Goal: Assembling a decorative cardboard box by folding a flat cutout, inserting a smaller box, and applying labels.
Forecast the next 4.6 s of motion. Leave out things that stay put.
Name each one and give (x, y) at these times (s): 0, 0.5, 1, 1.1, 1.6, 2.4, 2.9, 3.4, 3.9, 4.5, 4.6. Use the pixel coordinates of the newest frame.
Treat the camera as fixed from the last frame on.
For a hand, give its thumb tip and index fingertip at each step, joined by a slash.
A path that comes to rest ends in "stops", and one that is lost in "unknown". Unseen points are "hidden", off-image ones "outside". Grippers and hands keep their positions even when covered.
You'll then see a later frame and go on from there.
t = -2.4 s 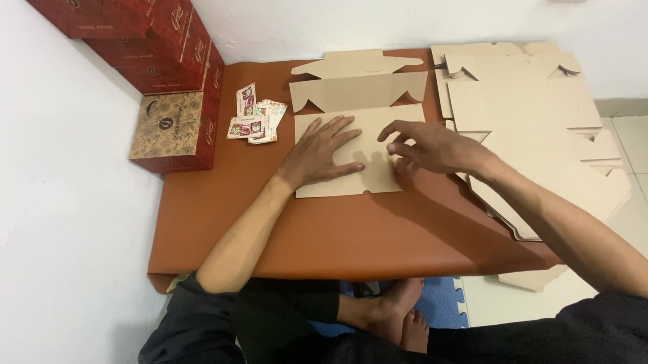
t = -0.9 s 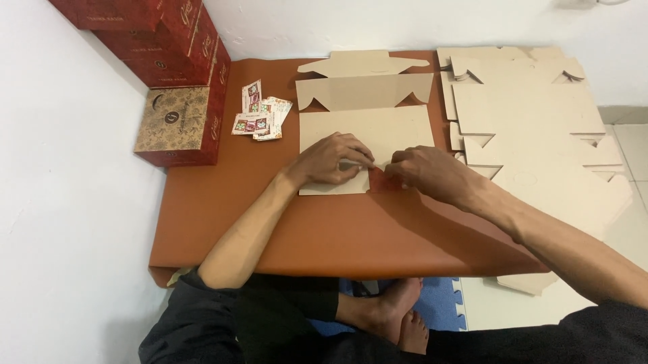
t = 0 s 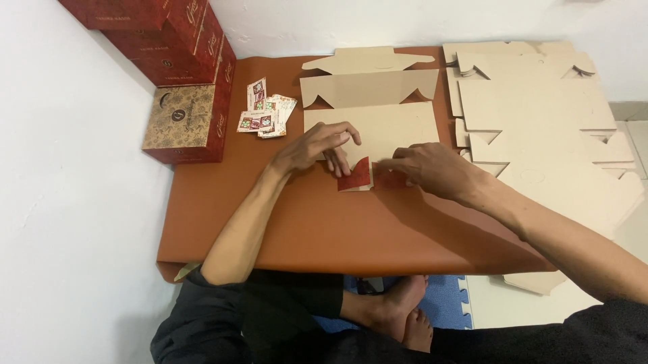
red and tan folding cardboard box: (371, 129) (372, 129) (371, 129) (371, 129) (371, 129) (370, 129) (369, 130) (365, 130) (371, 128) (370, 116) (371, 116)
left hand: (344, 135)/(358, 144) (345, 151)/(348, 146) (334, 164)/(330, 161) (332, 171)/(330, 165) (333, 184)/(329, 168) (332, 165)/(329, 160) (349, 172)/(368, 155) (341, 167)/(342, 164) (337, 163)/(338, 161) (342, 136)/(344, 121) (343, 136)/(351, 117)
right hand: (410, 181)/(381, 164) (407, 171)/(386, 180) (407, 169)/(378, 180) (407, 168)/(379, 181) (408, 170)/(378, 180) (406, 169)/(375, 179) (409, 187)/(378, 172) (419, 176)/(421, 158) (395, 182)/(387, 161) (391, 130)/(372, 113) (393, 134)/(367, 117)

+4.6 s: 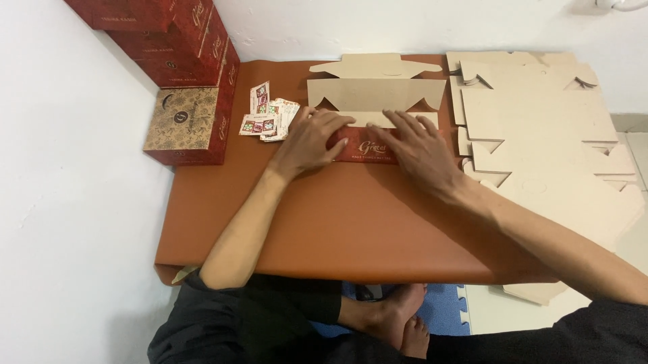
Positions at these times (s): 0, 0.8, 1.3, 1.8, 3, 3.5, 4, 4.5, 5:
red and tan folding cardboard box: (375, 121) (374, 119) (373, 119) (374, 121) (385, 132) (378, 132) stops
left hand: (345, 141)/(354, 121) (365, 151)/(368, 122) (366, 155)/(367, 124) (355, 155)/(363, 122) (350, 156)/(365, 155) (363, 167)/(369, 156) (363, 165)/(369, 155) (365, 167)/(370, 153) (371, 181)/(379, 151)
right hand: (396, 140)/(370, 123) (378, 157)/(368, 136) (381, 156)/(372, 135) (388, 161)/(386, 129) (433, 111)/(420, 106) (436, 114)/(425, 102) (424, 99)/(427, 97) (419, 112)/(416, 90) (395, 144)/(393, 124)

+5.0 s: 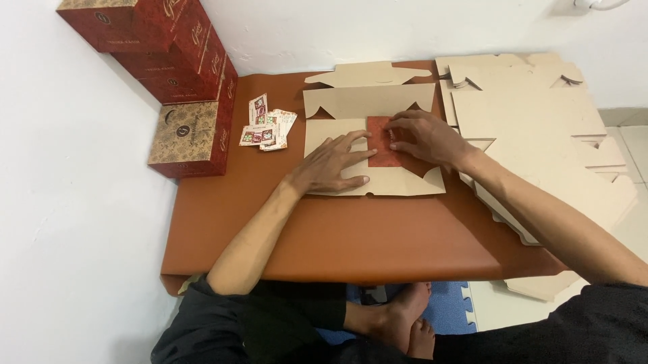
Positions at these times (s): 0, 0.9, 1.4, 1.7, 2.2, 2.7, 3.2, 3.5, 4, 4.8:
left hand: (367, 184)/(374, 154) (368, 185)/(373, 155) (367, 184)/(373, 155) (354, 157)/(361, 133) (321, 128)/(320, 114) (326, 120)/(325, 112) (336, 137)/(333, 113) (343, 148)/(342, 123) (335, 136)/(335, 125) (343, 171)/(336, 160)
right hand: (389, 147)/(385, 128) (396, 154)/(391, 139) (397, 157)/(389, 141) (394, 159)/(379, 137) (396, 159)/(381, 139) (397, 159)/(380, 138) (383, 151)/(386, 144) (374, 165)/(362, 142) (374, 164)/(363, 148) (375, 164)/(364, 149)

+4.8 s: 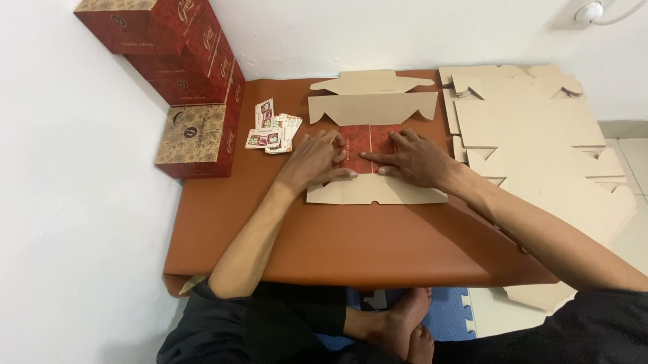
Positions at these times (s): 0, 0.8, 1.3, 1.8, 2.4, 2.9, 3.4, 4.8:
red and tan folding cardboard box: (374, 145) (371, 137) (371, 140) (390, 138) (407, 133) (401, 128) (395, 129) (393, 131)
left hand: (347, 175)/(340, 165) (348, 167)/(339, 125) (333, 161)/(336, 122) (334, 140)/(339, 110) (336, 184)/(373, 151) (365, 153)/(369, 147) (365, 150)/(373, 135) (374, 157)/(371, 143)
right hand: (379, 170)/(368, 155) (420, 91)/(428, 73) (434, 70)/(435, 73) (489, 124)/(501, 113) (410, 160)/(406, 150) (394, 155)/(389, 145) (384, 160)/(383, 152) (385, 161)/(382, 154)

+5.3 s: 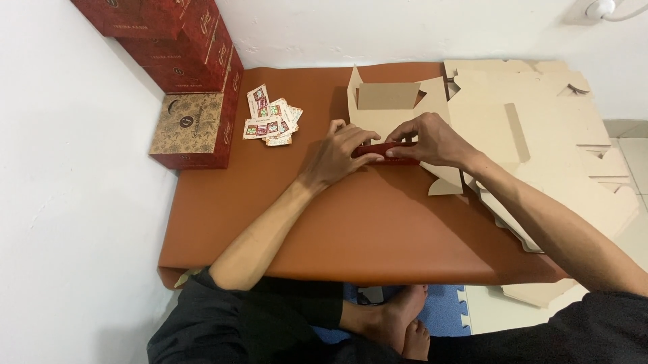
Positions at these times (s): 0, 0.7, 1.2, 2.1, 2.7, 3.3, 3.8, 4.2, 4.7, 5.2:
red and tan folding cardboard box: (399, 124) (395, 124) (394, 121) (389, 119) (385, 119) (378, 120) (381, 147) (397, 156) (385, 134) (383, 116)
left hand: (382, 156)/(378, 139) (376, 152)/(377, 121) (374, 151)/(379, 130) (372, 153)/(376, 131) (373, 152)/(375, 128) (369, 147)/(373, 136) (330, 130)/(343, 130) (354, 166)/(361, 148) (368, 151)/(361, 147) (366, 139)/(358, 140)
right hand: (391, 156)/(389, 147) (476, 171)/(431, 140) (429, 151)/(429, 145) (400, 150)/(402, 143) (390, 151)/(393, 142) (394, 140)/(415, 148) (419, 160)/(428, 162) (431, 130)/(424, 132) (426, 126)/(408, 110) (400, 145)/(408, 140)

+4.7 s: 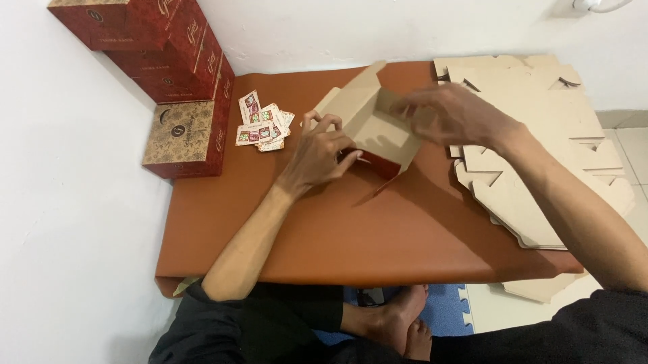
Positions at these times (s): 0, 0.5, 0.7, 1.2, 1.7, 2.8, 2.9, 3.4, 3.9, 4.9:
red and tan folding cardboard box: (375, 133) (373, 116) (373, 115) (372, 114) (372, 111) (371, 111) (371, 111) (369, 111) (372, 111) (377, 125)
left hand: (359, 151)/(353, 147) (357, 140)/(349, 141) (358, 140)/(351, 141) (343, 141)/(355, 124) (342, 148)/(352, 144) (353, 128)/(351, 125) (352, 128)/(350, 123) (354, 133)/(360, 129) (356, 136)/(356, 135) (282, 130)/(253, 114)
right hand: (414, 124)/(396, 109) (390, 144)/(399, 138) (391, 140)/(405, 137) (387, 142)/(390, 137) (388, 138)/(395, 134) (381, 144)/(393, 136) (381, 145)/(393, 136) (380, 149)/(388, 140) (379, 148)/(386, 139) (365, 167)/(365, 163)

